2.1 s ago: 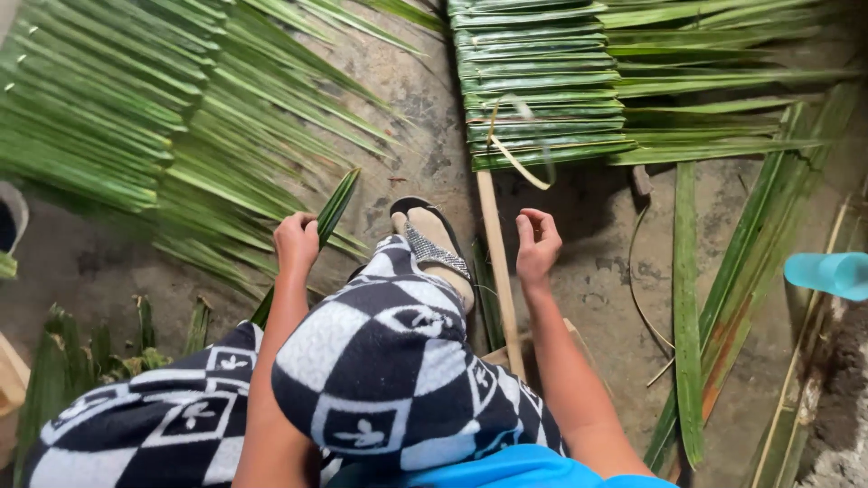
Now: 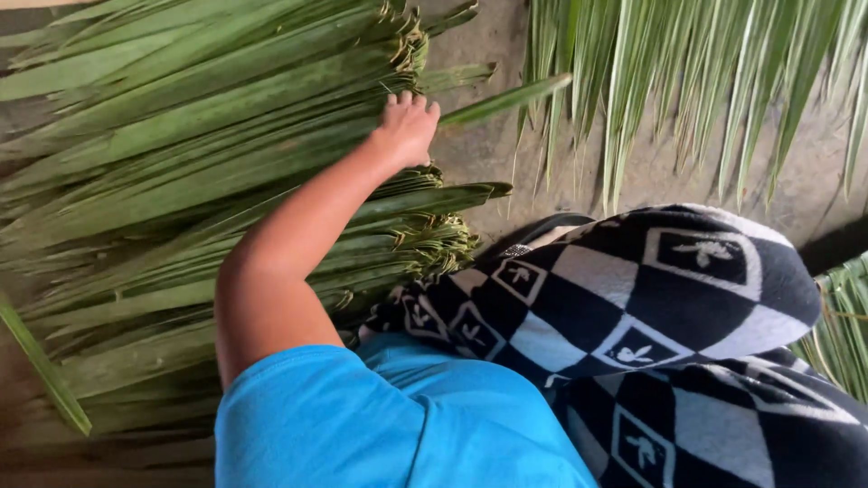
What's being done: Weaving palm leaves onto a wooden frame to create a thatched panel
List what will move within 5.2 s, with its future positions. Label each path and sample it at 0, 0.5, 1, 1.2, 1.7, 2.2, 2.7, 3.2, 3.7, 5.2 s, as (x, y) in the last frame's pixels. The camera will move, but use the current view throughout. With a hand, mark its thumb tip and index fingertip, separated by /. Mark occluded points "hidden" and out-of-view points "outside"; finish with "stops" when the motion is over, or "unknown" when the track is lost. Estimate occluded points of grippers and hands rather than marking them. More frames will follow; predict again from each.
long green palm leaf: hidden hidden (495, 96) (506, 161) outside outside (787, 383) (862, 451) (656, 284) (664, 267)
long green palm leaf: (475, 111) (482, 157) (482, 157) (482, 157) hidden hidden hidden hidden hidden hidden
left hand: (437, 154)/(436, 123) (442, 160)/(449, 165) (535, 61)/(544, 58) (704, 105)/(694, 83) outside outside (558, 203)/(566, 166) outside (667, 352)/(670, 338) (718, 335)/(710, 318)

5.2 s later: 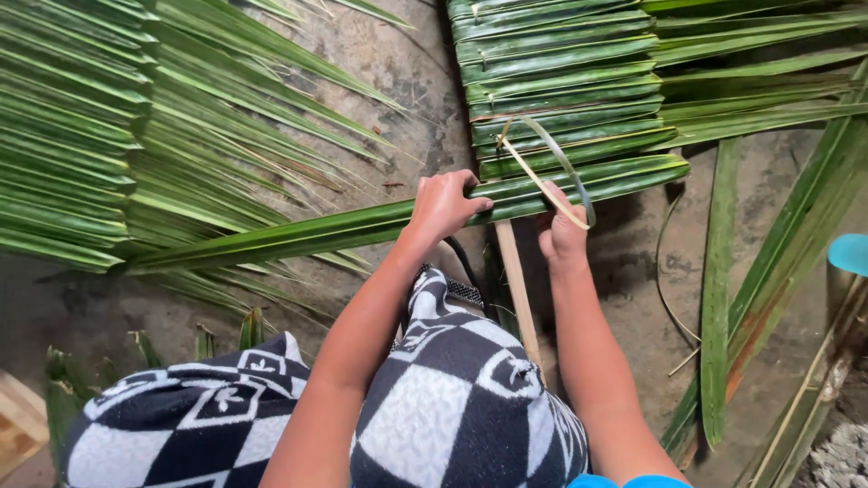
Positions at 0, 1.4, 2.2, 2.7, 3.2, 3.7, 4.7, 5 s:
long green palm leaf: (393, 221) (392, 223) (396, 226) (395, 224) (393, 224) (395, 227) (413, 226) (401, 231)
left hand: (486, 205)/(474, 191) (491, 199)/(475, 189) (485, 204)/(476, 191) (485, 203)/(477, 189) (485, 204)/(476, 188) (487, 205)/(478, 190) (497, 249)/(487, 212) (495, 252)/(457, 212)
right hand: (543, 185)/(546, 186) (499, 197)/(499, 201) (501, 200)/(504, 196) (499, 199)/(501, 197) (501, 201)/(502, 200) (499, 199)/(501, 198) (496, 204)/(500, 204) (489, 203)/(492, 209)

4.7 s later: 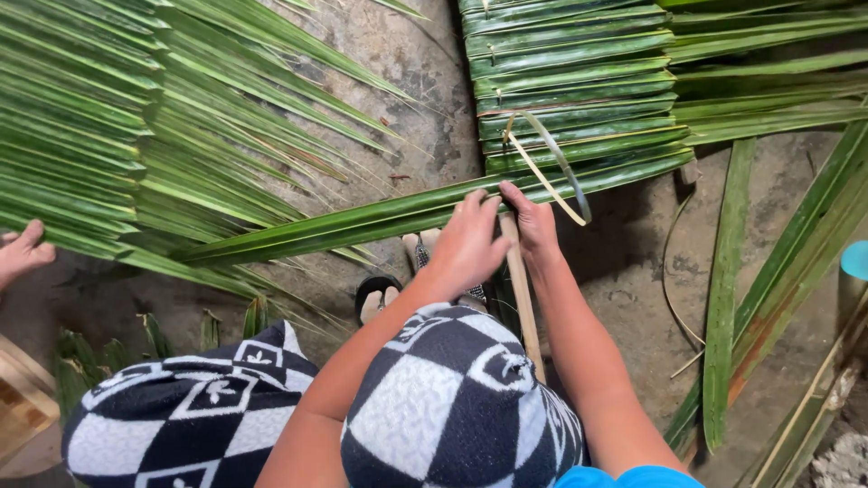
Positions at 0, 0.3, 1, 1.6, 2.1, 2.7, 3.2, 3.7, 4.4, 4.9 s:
long green palm leaf: (420, 211) (408, 216) (404, 205) (420, 212) (564, 205) (647, 210) (629, 175) (617, 164) (600, 206) (574, 253)
left hand: (506, 237)/(497, 199) (503, 240)/(466, 199) (501, 208)/(480, 191) (511, 200)/(505, 196) (525, 210)/(519, 203) (526, 213)/(531, 199) (511, 178)/(504, 170) (504, 178)/(493, 167) (463, 212)/(461, 223) (460, 201)/(464, 208)
right hand: (506, 192)/(510, 192) (498, 190)/(501, 198) (506, 192)/(501, 199) (534, 220)/(480, 224) (656, 219)/(625, 200) outside/(828, 255) (568, 204)/(555, 202) (546, 164)/(540, 171) (530, 197)/(533, 199) (521, 219)/(521, 217)

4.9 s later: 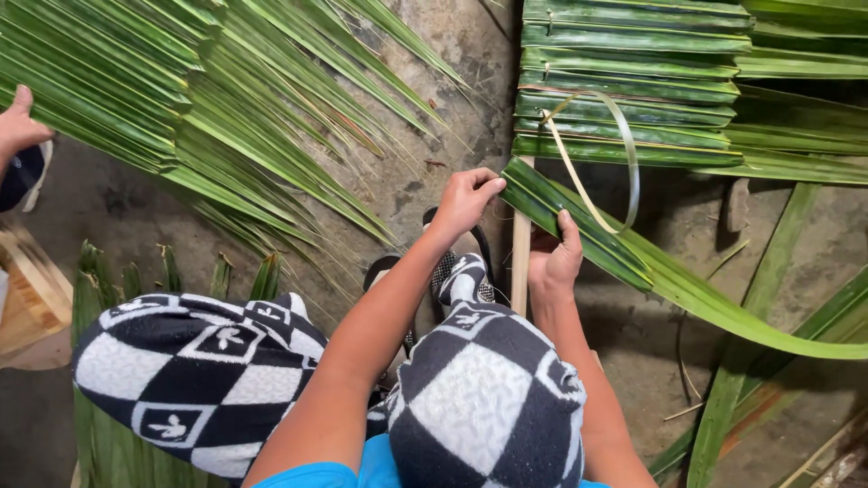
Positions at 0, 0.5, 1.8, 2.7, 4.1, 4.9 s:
long green palm leaf: (610, 253) (634, 216) (649, 232) (636, 235) (637, 191) (642, 172)
left hand: (500, 184)/(502, 191) (498, 182)/(499, 188) (549, 142)/(544, 144) (502, 181)/(493, 204) (503, 161)/(498, 189) (532, 135)/(516, 148)
right hand: (562, 211)/(561, 209) (571, 191)/(572, 188) (572, 201)/(575, 199) (572, 203)/(573, 199) (581, 173)/(573, 179) (575, 172)/(580, 152)

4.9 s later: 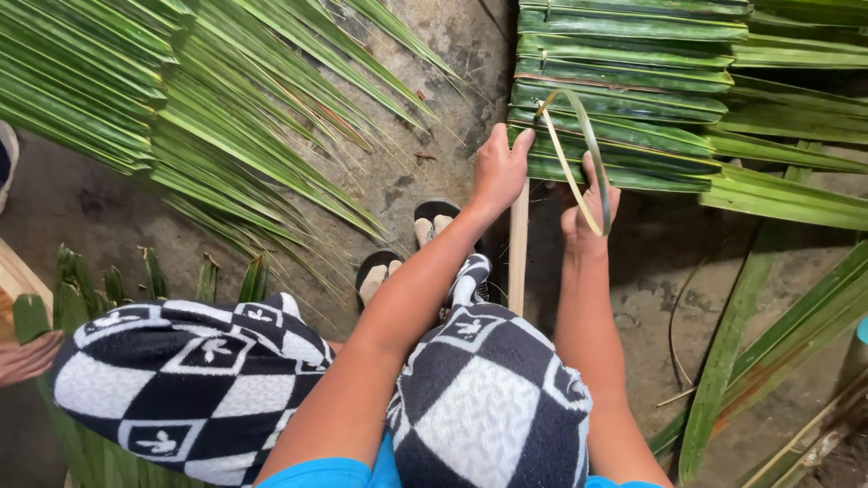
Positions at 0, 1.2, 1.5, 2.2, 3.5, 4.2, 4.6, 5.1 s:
long green palm leaf: (644, 172) (649, 169) (648, 160) (665, 158) (664, 168) (656, 161) (644, 159) (661, 160)
left hand: (531, 134)/(515, 147) (541, 132)/(525, 135) (540, 126)/(520, 134) (545, 123)/(526, 126) (543, 136)/(521, 119) (535, 135)/(520, 122) stops
right hand: (575, 173)/(581, 151) (698, 139)/(702, 141) (705, 121)/(717, 118) (623, 186)/(601, 184) (584, 152)/(573, 175) (722, 120)/(723, 122) (682, 134)/(739, 140) (611, 150)/(596, 169)

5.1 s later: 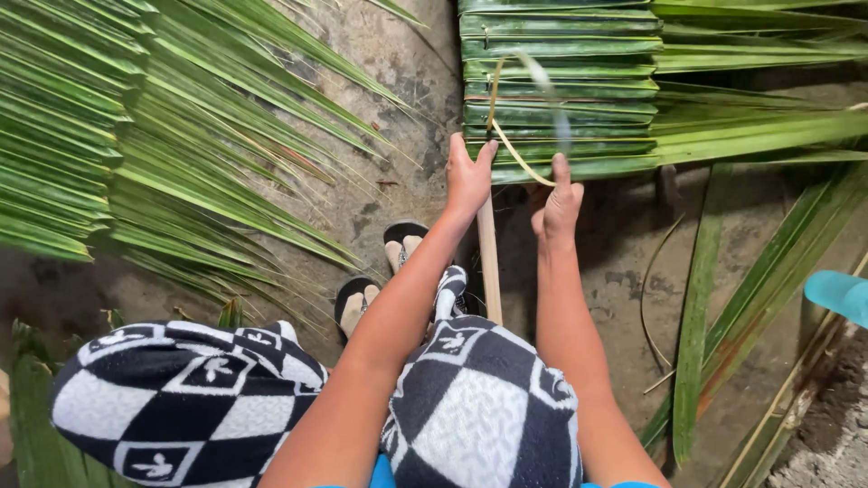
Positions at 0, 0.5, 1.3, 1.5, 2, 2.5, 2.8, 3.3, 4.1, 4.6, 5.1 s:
long green palm leaf: (610, 159) (617, 155) (610, 160) (606, 159) (620, 154) (632, 152) (635, 156) (637, 157) (635, 170) (638, 172) (644, 175)
thin looped binding strip: (519, 161) (519, 161) (519, 161) (519, 161) (519, 161) (519, 161) (519, 161) (519, 161) (559, 149) stops
left hand: (495, 140)/(478, 137) (494, 143)/(488, 149) (493, 150)/(488, 151) (501, 160)/(493, 148) (506, 153)/(495, 150) (503, 136)/(493, 149) (512, 138)/(505, 148) (518, 146)/(512, 150) (519, 147)/(514, 143) (524, 145)/(516, 137) (522, 148)/(511, 129)
right hand: (565, 154)/(554, 172) (585, 162)/(592, 176) (650, 127)/(679, 113) (645, 123)/(680, 115) (547, 161)/(526, 166) (529, 153)/(530, 145) (534, 151)/(532, 148) (676, 166)/(676, 172) (660, 170)/(664, 168) (626, 167)/(625, 156) (616, 185)/(612, 178)

